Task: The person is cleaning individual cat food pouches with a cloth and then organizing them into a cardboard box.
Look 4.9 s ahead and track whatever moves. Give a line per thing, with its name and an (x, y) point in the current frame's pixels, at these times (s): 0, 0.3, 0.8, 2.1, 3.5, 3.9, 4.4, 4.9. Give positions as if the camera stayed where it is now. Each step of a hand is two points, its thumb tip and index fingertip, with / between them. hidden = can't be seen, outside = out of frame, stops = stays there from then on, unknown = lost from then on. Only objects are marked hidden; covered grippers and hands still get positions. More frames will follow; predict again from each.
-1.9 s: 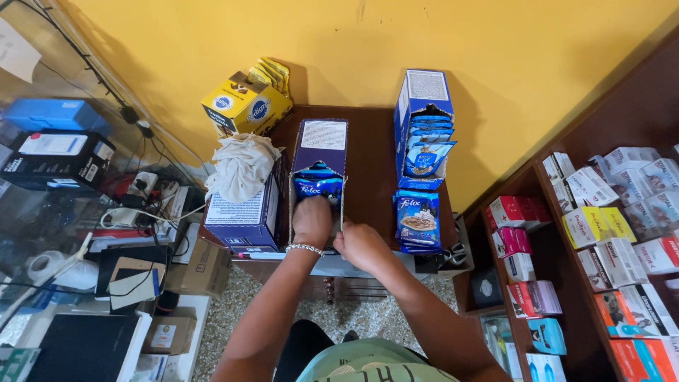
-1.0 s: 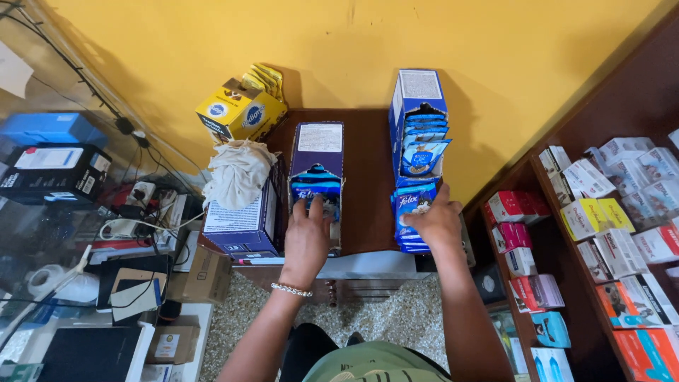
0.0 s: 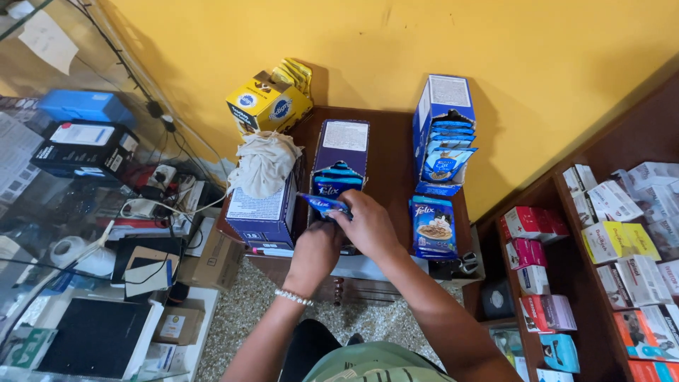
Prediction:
teal-topped blue Felix pouch: (433, 225) (433, 225) (433, 225) (419, 227) (334, 208) (333, 206) (333, 213) hidden
teal-topped blue Felix pouch: hidden hidden hidden hidden (432, 230) (432, 230) (424, 226) (341, 216)
left hand: (343, 235)/(336, 238) (345, 231)/(338, 240) (337, 221)/(337, 230) (338, 225)/(336, 220) (332, 227)/(331, 235) (332, 226)/(332, 231) (339, 227)/(332, 233) (318, 230)/(319, 219)
right hand: (332, 215)/(338, 203) (347, 214)/(348, 193) (357, 221)/(364, 172) (427, 218)/(427, 214) (348, 237)/(359, 215) (356, 237)/(367, 222) (415, 226)/(446, 208) (336, 223)/(356, 207)

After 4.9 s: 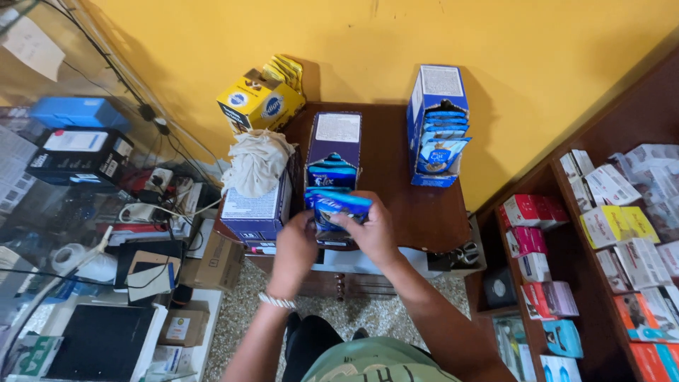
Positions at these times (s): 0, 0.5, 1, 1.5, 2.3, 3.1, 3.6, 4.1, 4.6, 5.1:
teal-topped blue Felix pouch: (336, 210) (328, 217) (328, 223) stops
left hand: (314, 225)/(315, 214) (332, 237)/(300, 207) (333, 245)/(293, 209) (343, 242)/(293, 210) (342, 241)/(294, 211) (346, 245)/(295, 209) (347, 241)/(297, 211) (347, 241)/(296, 210) (347, 240)/(296, 209) (349, 243)/(289, 208)
right hand: (331, 218)/(351, 201) (338, 220)/(352, 204) (350, 195)/(352, 185) (336, 170)/(337, 176) (337, 167)/(344, 170) (333, 169)/(338, 173) (333, 170)/(333, 173) (328, 182)/(332, 178) (324, 190)/(330, 189) (350, 157)/(349, 136)

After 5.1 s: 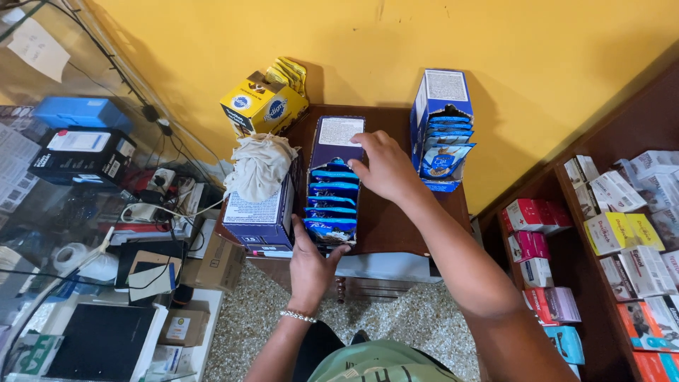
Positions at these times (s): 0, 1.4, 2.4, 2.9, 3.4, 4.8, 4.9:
purple Felix box of teal-topped pouches: (335, 179) (386, 118) (404, 126) stops
purple Felix box of pink-topped pouches: (261, 211) (261, 211) (261, 211) (261, 211) (286, 192) (311, 157) (308, 143)
off-white cleaning cloth: (259, 166) (259, 166) (266, 156) (358, 167) (418, 212) (396, 223) (393, 220)
left hand: (351, 248)/(292, 212) (385, 174)/(363, 126) (283, 165)/(249, 121) (300, 185)/(234, 126) (259, 217)/(278, 140) (318, 181)/(322, 168) (326, 177)/(323, 170)
right hand: (354, 162)/(353, 140) (395, 179)/(413, 165) (330, 182)/(342, 156) (360, 151)/(351, 140) (428, 207)/(426, 192) (380, 225)/(408, 202) (379, 224)/(404, 200)

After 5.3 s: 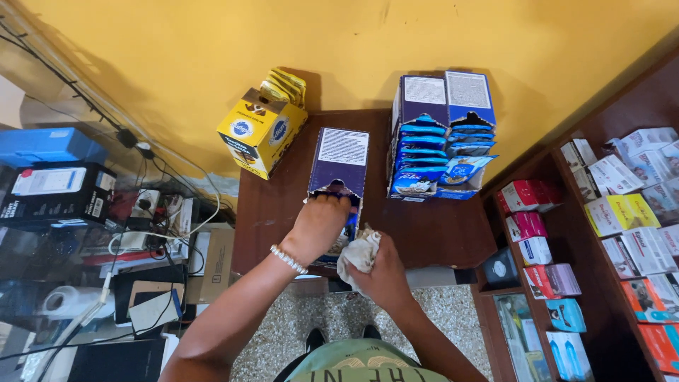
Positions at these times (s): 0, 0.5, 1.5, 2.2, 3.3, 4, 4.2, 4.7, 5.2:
off-white cleaning cloth: (359, 257) (348, 230) (405, 257) (406, 242) (379, 263) (425, 240) (374, 267) (434, 270) (417, 275)
pink-topped blue Felix pouch: (342, 231) (288, 217) (367, 263) (426, 301) (393, 234) (398, 263) (397, 244) (403, 250) (423, 282)
left hand: (336, 211)/(338, 213) (279, 198)/(281, 195) (356, 251)/(366, 243) (411, 267)/(419, 245) (360, 231)/(393, 229) (363, 247)/(393, 242) (365, 241)/(393, 240) (376, 237)/(381, 225) (407, 254)/(396, 220)
right hand: (348, 266)/(375, 236) (332, 233)/(361, 208) (396, 258)/(416, 233) (420, 267)/(431, 233) (393, 283)/(395, 259) (431, 244)/(436, 220) (391, 292)/(391, 265) (434, 267)/(420, 256) (421, 285)/(416, 273)

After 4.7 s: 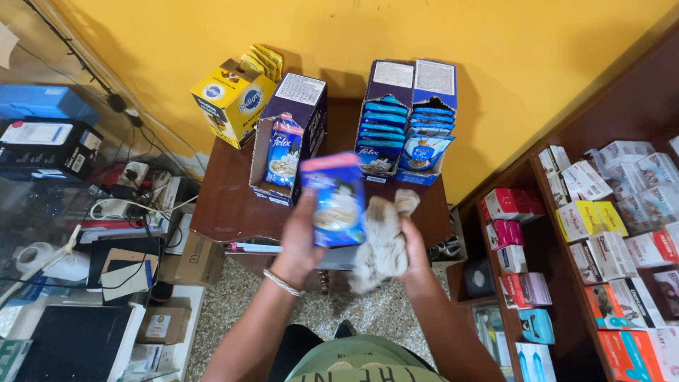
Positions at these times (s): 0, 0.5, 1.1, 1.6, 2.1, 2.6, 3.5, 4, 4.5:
off-white cleaning cloth: (382, 242) (361, 240) (372, 220) (420, 268) (406, 279) (386, 249) hidden hidden (297, 216)
pink-topped blue Felix pouch: (334, 201) (343, 226) (344, 234) (409, 212) (408, 208) (394, 201) stops
left hand: (314, 191)/(324, 183) (334, 201)/(336, 176) (343, 219)/(353, 208) (413, 210)/(401, 184) (407, 224)/(401, 202) (299, 208)/(292, 194) (311, 142)/(311, 146) (304, 165)/(298, 146) (293, 150)/(291, 146)
right hand: (370, 227)/(361, 218) (348, 236)/(347, 227) (371, 216)/(380, 196) (405, 256)/(417, 237) (392, 261)/(396, 238) (381, 227)/(371, 212) unknown

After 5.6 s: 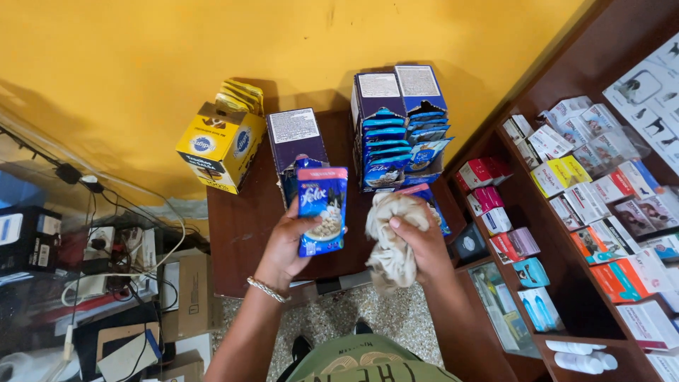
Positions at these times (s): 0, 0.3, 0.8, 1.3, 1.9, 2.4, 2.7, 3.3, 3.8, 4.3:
off-white cleaning cloth: (394, 236) (358, 224) (395, 186) (327, 234) (369, 224) (348, 225) (373, 249) (344, 257) (384, 226) (445, 279)
pink-topped blue Felix pouch: (321, 210) (356, 218) (357, 240) (324, 200) (320, 212) (326, 214) (324, 209) (336, 212) (362, 226) (440, 224)
left hand: (323, 218)/(322, 188) (336, 215)/(376, 216) (342, 229)/(359, 214) (300, 194)/(330, 191) (295, 198)/(328, 192) (308, 204)/(325, 195) (298, 197)/(319, 186) (308, 204)/(350, 206) (345, 222)/(358, 220) (436, 213)/(420, 199)
right hand: (386, 220)/(397, 197) (351, 233)/(359, 206) (394, 181)/(408, 163) (321, 246)/(318, 221) (364, 221)/(364, 195) (361, 227)/(364, 201) (360, 250)/(366, 226) (340, 261)/(334, 237) (378, 230)/(383, 206) (438, 261)/(435, 241)

